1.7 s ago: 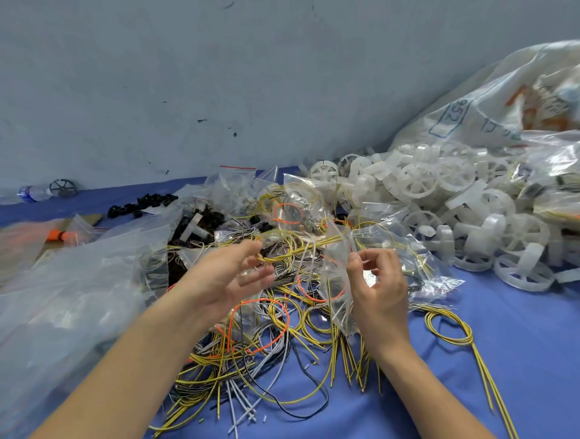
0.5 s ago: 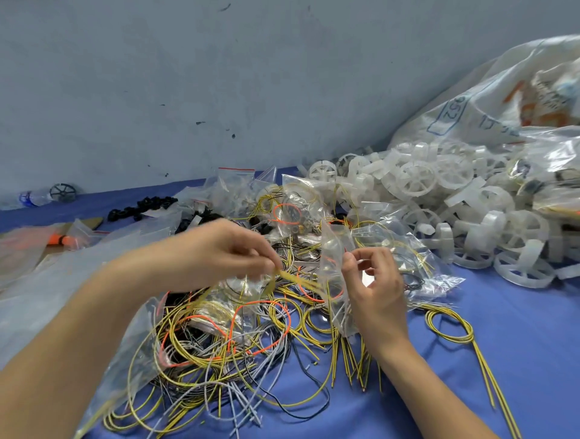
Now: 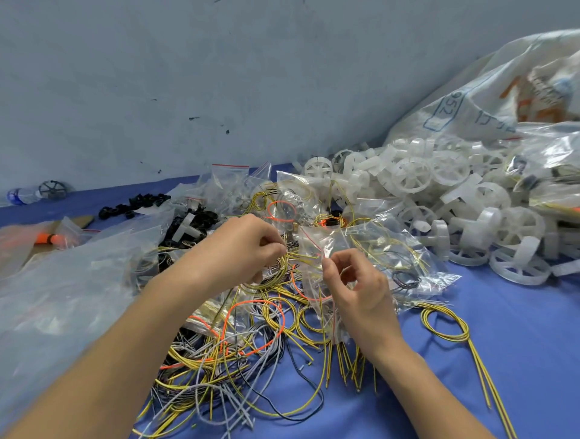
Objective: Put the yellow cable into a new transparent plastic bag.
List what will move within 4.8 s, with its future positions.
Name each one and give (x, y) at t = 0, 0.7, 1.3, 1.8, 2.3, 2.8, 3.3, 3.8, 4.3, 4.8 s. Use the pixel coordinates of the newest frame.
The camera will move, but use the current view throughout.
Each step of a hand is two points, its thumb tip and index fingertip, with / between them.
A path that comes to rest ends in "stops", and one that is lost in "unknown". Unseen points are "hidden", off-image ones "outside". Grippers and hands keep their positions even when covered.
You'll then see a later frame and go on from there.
clear zip bag with red seal: (385, 262) (388, 259) (390, 257) (392, 256) (383, 262) (360, 257) (381, 264) (389, 276) (400, 271) (407, 275)
coiled yellow cable: (272, 272) (361, 240) (383, 249) (400, 257) (392, 258) (393, 260) (391, 257) (396, 257) (402, 251) (408, 253)
left hand: (283, 245)/(286, 255) (341, 262)/(355, 249) unknown
right hand: (323, 261)/(327, 272) (324, 263)/(329, 269) (328, 260)/(330, 267) (328, 260)/(329, 264) (324, 263)/(327, 268) (317, 268)/(323, 274) (319, 257)/(326, 263) (330, 247)/(330, 260) (341, 242)/(341, 256) (342, 241)/(344, 253)

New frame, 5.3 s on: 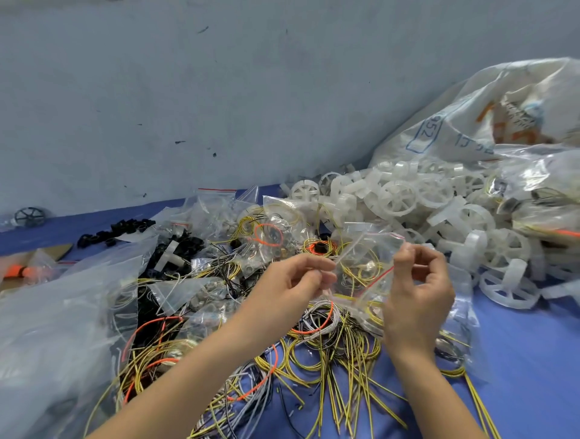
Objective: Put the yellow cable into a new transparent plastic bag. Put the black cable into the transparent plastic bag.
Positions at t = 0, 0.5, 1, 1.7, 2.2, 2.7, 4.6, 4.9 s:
clear zip bag with red seal: (394, 294) (405, 305) (407, 306) (410, 306) (405, 312) (411, 314) hidden (409, 314)
coiled yellow cable: (364, 270) (401, 280) (403, 280) (401, 278) (402, 282) (407, 283) hidden (395, 278)
white plastic wheel with axle: hidden hidden (349, 208) (350, 204) (297, 201) (329, 285) hidden (435, 294)
white plastic wheel with axle: (405, 246) (405, 246) (405, 246) (405, 246) (405, 246) (405, 246) (431, 254) (393, 209)
left hand: (314, 274)/(336, 270) (287, 260)/(306, 254) (335, 224)/(344, 219) (344, 204)/(346, 194) (293, 208)/(287, 182) (314, 280)/(317, 271) (426, 253)/(423, 257) (384, 208)/(393, 205)
right hand: (407, 243)/(401, 255) (337, 266)/(335, 280) (341, 270)/(339, 283) (351, 269)/(346, 281) (347, 269)/(343, 282) (351, 263)/(347, 277) unknown

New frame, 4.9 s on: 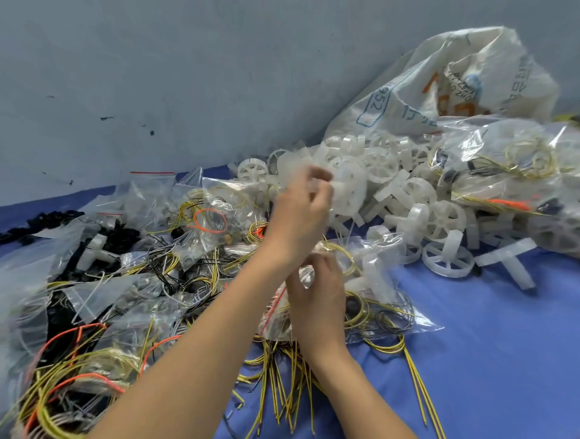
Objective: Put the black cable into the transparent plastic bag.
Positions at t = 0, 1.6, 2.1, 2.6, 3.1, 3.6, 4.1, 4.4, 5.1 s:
clear zip bag with red seal: (353, 294) (354, 294) (360, 292) (359, 295) (353, 293) (353, 295) (360, 290) (362, 290) (365, 291)
white plastic wheel with axle: (378, 272) (383, 267) (393, 271) (390, 277) (386, 279) (385, 279) (388, 276) stops
white plastic wheel with axle: (337, 186) (364, 288) (369, 295) (375, 303) (370, 300) (367, 301) (375, 302) stops
left hand: (325, 185)/(334, 182) (288, 275)/(296, 289) unknown
right hand: (290, 261)/(293, 267) (264, 261)/(270, 261) (269, 260)/(272, 259) (285, 253)/(284, 258) (283, 263)/(284, 269) (287, 257)/(287, 266) (309, 242)/(307, 252) (310, 244)/(309, 254) (305, 249)/(303, 258)

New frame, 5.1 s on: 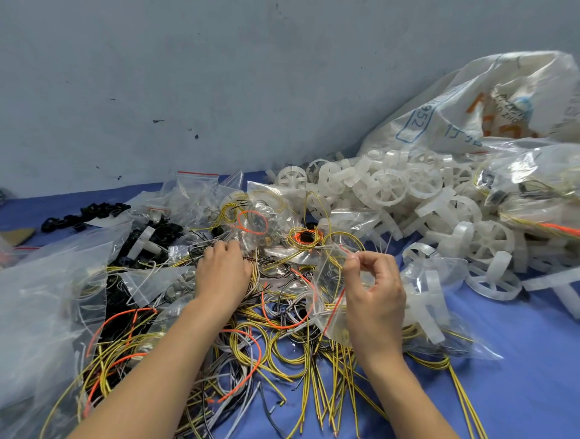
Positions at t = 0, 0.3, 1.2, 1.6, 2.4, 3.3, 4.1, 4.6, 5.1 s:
clear zip bag with red seal: (408, 303) (402, 305) (388, 303) (386, 301) (386, 301) (386, 301) (386, 301) (386, 301) (392, 307)
coiled yellow cable: hidden hidden (364, 268) (364, 268) (364, 268) (364, 268) (364, 268) (364, 268) (382, 271)
small clear packet of metal parts: hidden hidden (241, 276) (263, 287) (260, 318) (277, 329) (255, 289) (278, 313) (259, 286)
left hand: (243, 257)/(234, 245) (243, 250)/(235, 246) (220, 253)/(228, 263) (235, 275)/(259, 270) (246, 286)/(258, 292) (274, 331)/(274, 302) (248, 285)/(244, 268) (276, 314)/(296, 311) (240, 284)/(240, 282)
right hand: (351, 256)/(349, 265) (332, 262)/(332, 272) (288, 295)/(288, 295) (270, 286)/(258, 280) (271, 294)/(264, 299) (285, 323)/(288, 325) (258, 292)/(254, 274) (268, 290)/(283, 285) (286, 270)/(308, 232)

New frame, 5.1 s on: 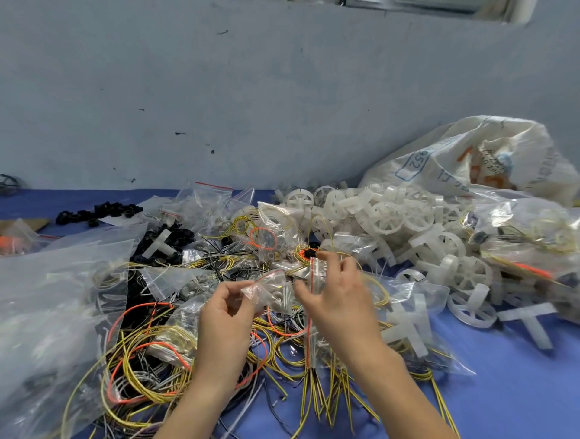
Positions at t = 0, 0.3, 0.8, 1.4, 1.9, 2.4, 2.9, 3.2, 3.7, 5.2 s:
clear zip bag with red seal: (385, 321) (393, 321) (410, 323) (389, 329) (383, 326) (393, 324) (394, 325) (394, 324) (397, 327) (392, 327)
white plastic wheel with axle: (420, 315) (420, 316) (426, 314) (420, 321) (417, 317) (425, 321) (426, 321) (426, 321) (424, 322) (429, 325)
white plastic wheel with axle: (407, 330) (406, 331) (418, 336) (414, 341) (411, 339) (415, 340) stops
small clear packet of metal parts: (274, 291) (288, 295) hidden hidden hidden hidden hidden hidden hidden hidden
left hand: (257, 289)/(257, 286) (268, 293)/(267, 288) (344, 306)/(351, 303) (334, 308)/(346, 305) (183, 242)/(197, 242) (230, 240)/(231, 238) (230, 238)/(230, 242) (221, 222)/(219, 228) (259, 250)/(265, 244) (327, 334)/(320, 362)
right hand: (297, 280)/(317, 249) (322, 289)/(327, 269) (337, 272)/(329, 255) (322, 291)/(318, 266) (319, 303)/(321, 277) (336, 297)/(346, 269) (333, 295)/(343, 267) (333, 294)/(342, 266) (342, 290)/(347, 270) (332, 281)/(326, 260)

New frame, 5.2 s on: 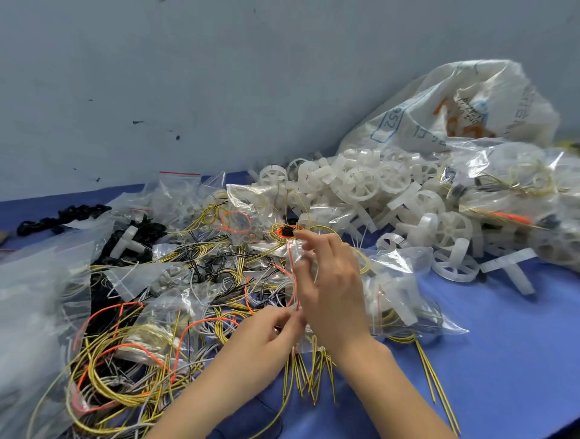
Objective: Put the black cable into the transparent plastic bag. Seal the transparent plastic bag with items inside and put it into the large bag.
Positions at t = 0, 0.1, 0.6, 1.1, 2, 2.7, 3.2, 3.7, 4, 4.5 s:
clear zip bag with red seal: (372, 294) (370, 293) (352, 287) (317, 237) (278, 290) (283, 333) (282, 331) stops
coiled yellow cable: hidden hidden hidden (297, 235) (259, 305) (267, 346) (269, 340) stops
white plastic wheel with axle: (410, 288) (408, 288) (387, 302) (331, 281) (287, 336) (292, 380) (294, 374) (294, 370) stops
white plastic wheel with axle: (397, 302) (397, 303) (365, 311) (319, 304) (290, 367) (308, 431) (308, 420) (309, 416) stops
black plastic knob: hidden hidden (329, 286) (305, 265) (251, 353) (259, 411) (263, 402) (263, 397) stops
left hand: (303, 311)/(300, 340) (311, 321)/(308, 335) (303, 318)/(299, 334) (258, 172)/(261, 174) (187, 202)/(195, 203) (217, 234)/(227, 230) (208, 244)/(215, 208) (213, 233)/(216, 233) (229, 232)/(234, 237) (242, 233)/(243, 238)
right hand: (303, 256)/(295, 234) (294, 249)/(289, 227) (312, 232)/(315, 249) (377, 147)/(371, 156) (353, 195)/(341, 200) (218, 219)/(234, 199) (228, 244)/(221, 234) (235, 240)/(236, 230) (252, 236)/(252, 238) (260, 234)/(257, 229)

